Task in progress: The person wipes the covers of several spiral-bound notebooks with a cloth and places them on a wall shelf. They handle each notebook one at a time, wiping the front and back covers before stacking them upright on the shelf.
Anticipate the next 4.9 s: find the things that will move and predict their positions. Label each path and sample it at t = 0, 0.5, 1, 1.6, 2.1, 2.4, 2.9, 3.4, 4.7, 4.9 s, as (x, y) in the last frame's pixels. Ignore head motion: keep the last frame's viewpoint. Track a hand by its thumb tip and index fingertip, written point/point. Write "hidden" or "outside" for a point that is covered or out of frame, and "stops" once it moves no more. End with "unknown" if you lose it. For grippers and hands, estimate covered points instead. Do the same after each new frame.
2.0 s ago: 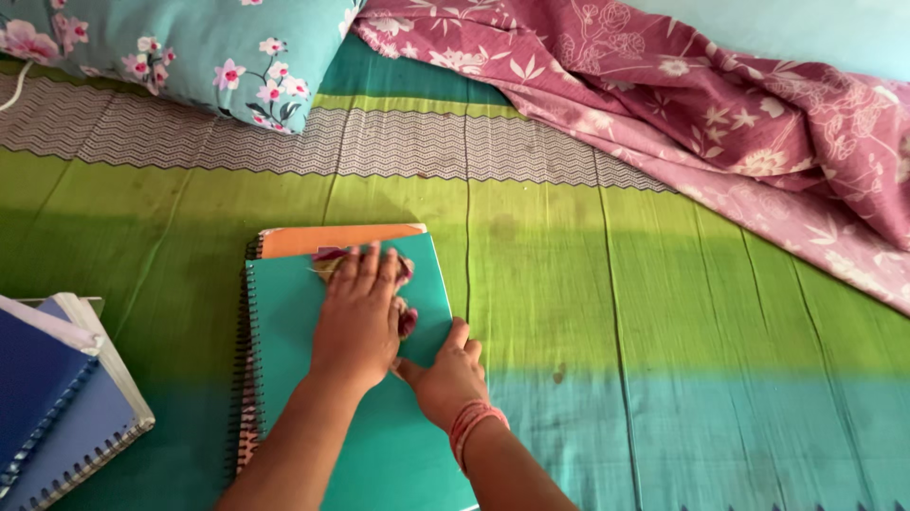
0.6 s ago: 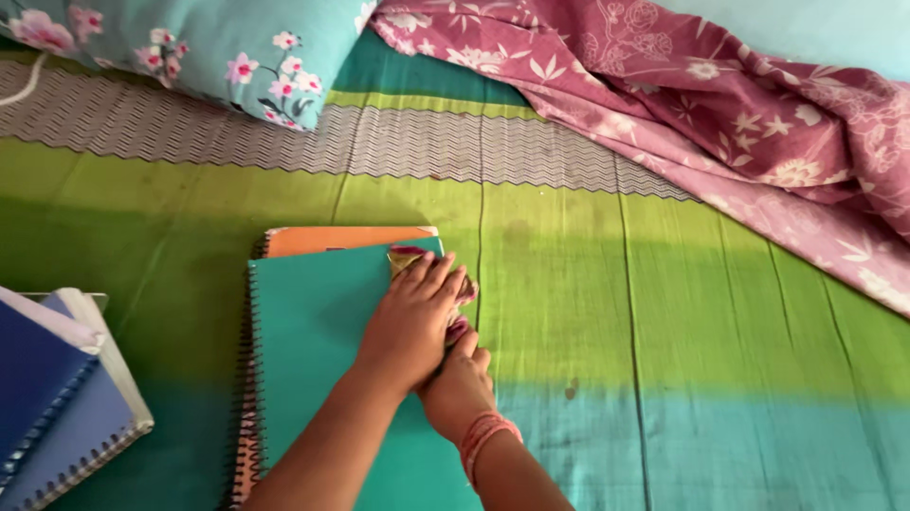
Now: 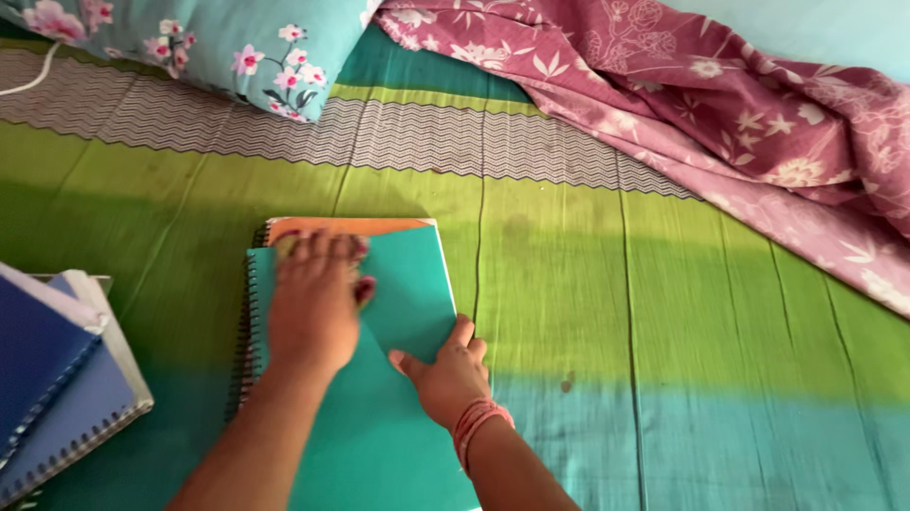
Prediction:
crumpled maroon and yellow cloth: (327, 265) (290, 383) (354, 328) (353, 332) (413, 383) (304, 430) (416, 444) (290, 487) (431, 361) (444, 288)
teal spiral notebook with white back: (363, 380) (364, 384) (374, 382) (375, 381) (379, 380) (372, 385) (375, 381) (374, 387) (327, 367) (324, 365)
left hand: (354, 280)/(346, 243) (319, 407)/(301, 348) (397, 350)/(370, 295) (405, 352)/(377, 297) (446, 421)/(436, 359) (354, 451)/(323, 388) (461, 493)/(440, 424) outside/(311, 458) (428, 400)/(451, 360) (450, 320)/(461, 285)
right hand: (391, 357)/(457, 322) (392, 355)/(459, 319) (413, 344)/(467, 311) (460, 354)/(445, 327) (466, 348)/(456, 323) (467, 353)/(452, 330) (454, 361)/(452, 330) (455, 364)/(456, 329) (471, 381)/(477, 332) (472, 385)/(478, 336)

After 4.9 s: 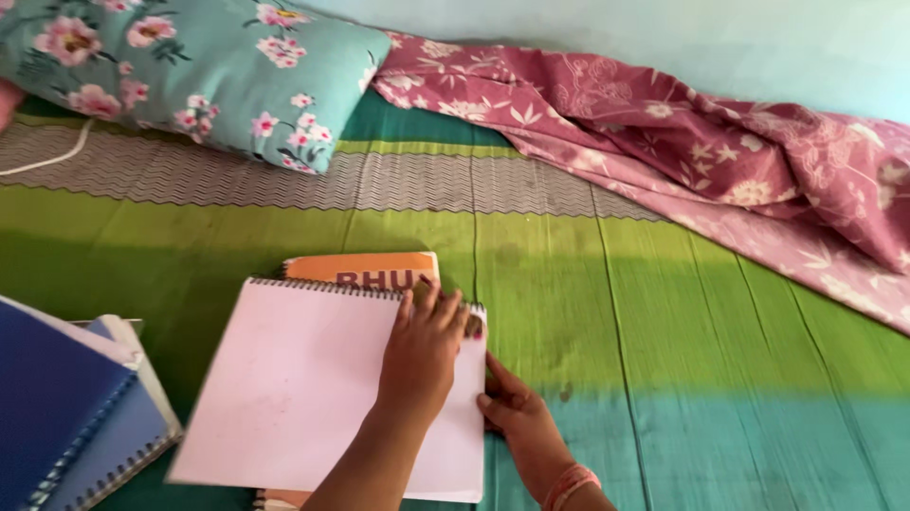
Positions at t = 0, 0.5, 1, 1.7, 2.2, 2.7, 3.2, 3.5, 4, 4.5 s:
crumpled maroon and yellow cloth: (448, 309) (420, 306) (462, 353) (412, 392) (313, 354) (324, 303) (279, 302) (243, 330) (221, 434) (188, 494)
left hand: (455, 338)/(462, 306) (415, 333)/(435, 316) (462, 390)/(473, 343) (428, 431)/(426, 386) (353, 379)/(330, 334) (342, 334)/(334, 283) (305, 331)/(292, 280) (282, 351)/(244, 309) (252, 438)/(207, 416) outside/(170, 470)
right hand: (479, 398)/(480, 354) (480, 397)/(479, 351) (478, 398)/(479, 356) (446, 398)/(479, 343) (441, 402)/(475, 315) (446, 409)/(455, 317) (442, 409)/(457, 316) (443, 400)/(457, 314) (440, 398)/(462, 319) (386, 336)/(398, 284)

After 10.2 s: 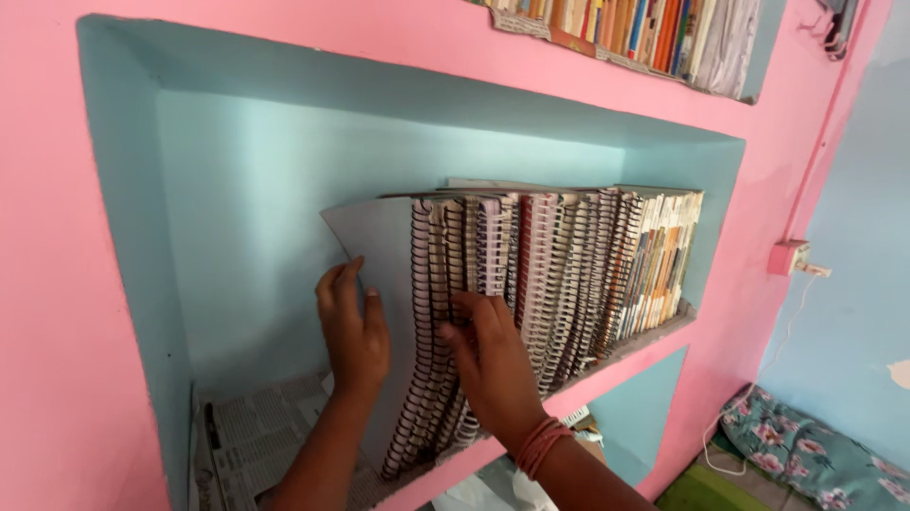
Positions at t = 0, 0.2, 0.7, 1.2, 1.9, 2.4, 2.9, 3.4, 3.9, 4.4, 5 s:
teal spiral notebook with white back: (387, 334) (390, 325) (414, 327) hidden hidden hidden hidden hidden hidden hidden hidden
left hand: (370, 287)/(360, 258) (400, 296)/(383, 259) (598, 378)/(594, 328) (844, 445)/(838, 392) outside outside outside outside outside outside outside
right hand: (445, 329)/(457, 299) (490, 336)/(485, 309) (631, 396)/(620, 352) (901, 468)/(878, 419) outside outside outside outside outside outside outside

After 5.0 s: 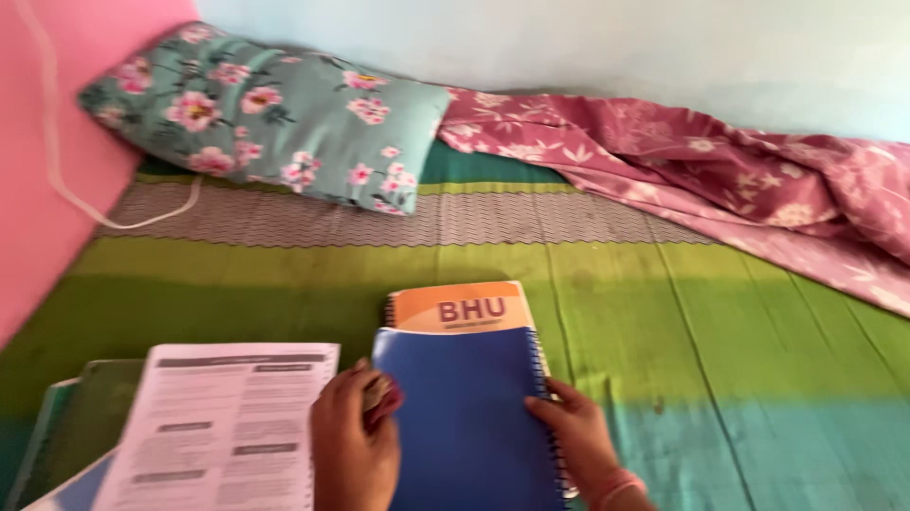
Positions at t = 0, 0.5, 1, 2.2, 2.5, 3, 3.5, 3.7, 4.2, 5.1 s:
crumpled maroon and yellow cloth: (377, 397) (505, 339) (474, 400) (454, 350) (379, 368) (405, 383) (454, 434) (448, 385) (525, 450) (418, 428)
dark blue spiral notebook with white Rankers cover: (462, 429) (451, 418) (453, 422) (461, 447) (467, 448) (457, 440) (458, 429) (455, 424) (452, 434) (455, 456)
left hand: (383, 403)/(372, 371) (533, 358)/(523, 318) (487, 411)/(484, 357) (473, 358)/(465, 320) (401, 367)/(373, 337) (427, 386)/(400, 350) (464, 441)/(457, 386) (463, 383)/(439, 340) (535, 454)/(520, 399) (433, 437)/(414, 391)
right hand: (533, 401)/(535, 381) (524, 404)/(527, 382) (522, 397)/(527, 378) (524, 393)/(528, 372) (522, 394)/(529, 371) (525, 390)/(535, 370) (526, 395)/(537, 377) (526, 394)/(536, 377) (550, 382)/(537, 379) (546, 378)/(541, 374)

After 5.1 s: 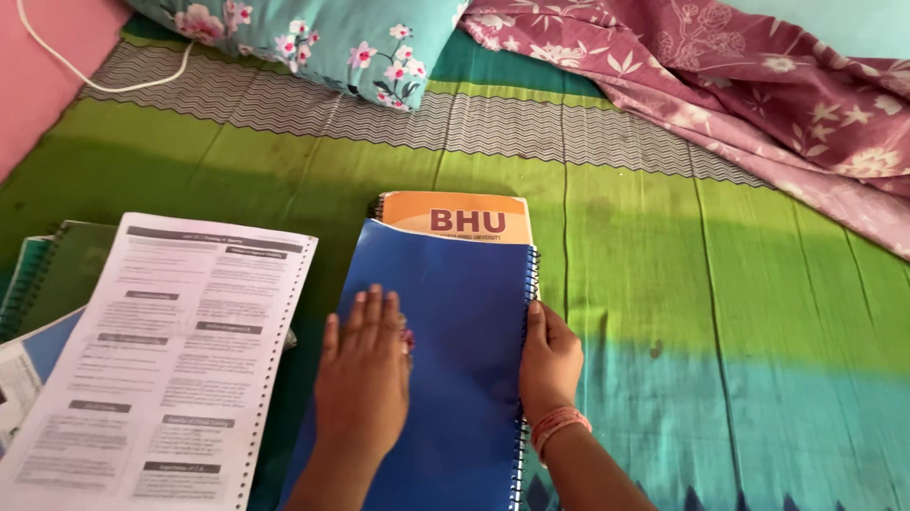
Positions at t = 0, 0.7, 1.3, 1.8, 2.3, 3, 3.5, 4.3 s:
crumpled maroon and yellow cloth: (391, 338) (469, 426) (404, 469) (326, 458) (298, 392) (453, 360) (454, 360) (460, 248)
dark blue spiral notebook with white Rankers cover: (424, 369) (417, 367) (411, 385) (435, 374) (576, 150) (505, 309) (504, 306) (497, 296)
left hand: (401, 347)/(387, 297) (491, 434)/(463, 379) (432, 470)/(390, 415) (340, 464)/(304, 413) (312, 400)/(280, 363) (466, 375)/(464, 360) (460, 398)/(465, 377) (439, 245)/(419, 205)
right hand: (536, 305)/(533, 302) (536, 305)/(533, 304) (473, 349)/(540, 299) (511, 341)/(539, 303) (623, 133)/(637, 73) (487, 380)/(461, 312) (487, 385)/(458, 313) (486, 339)/(500, 268)

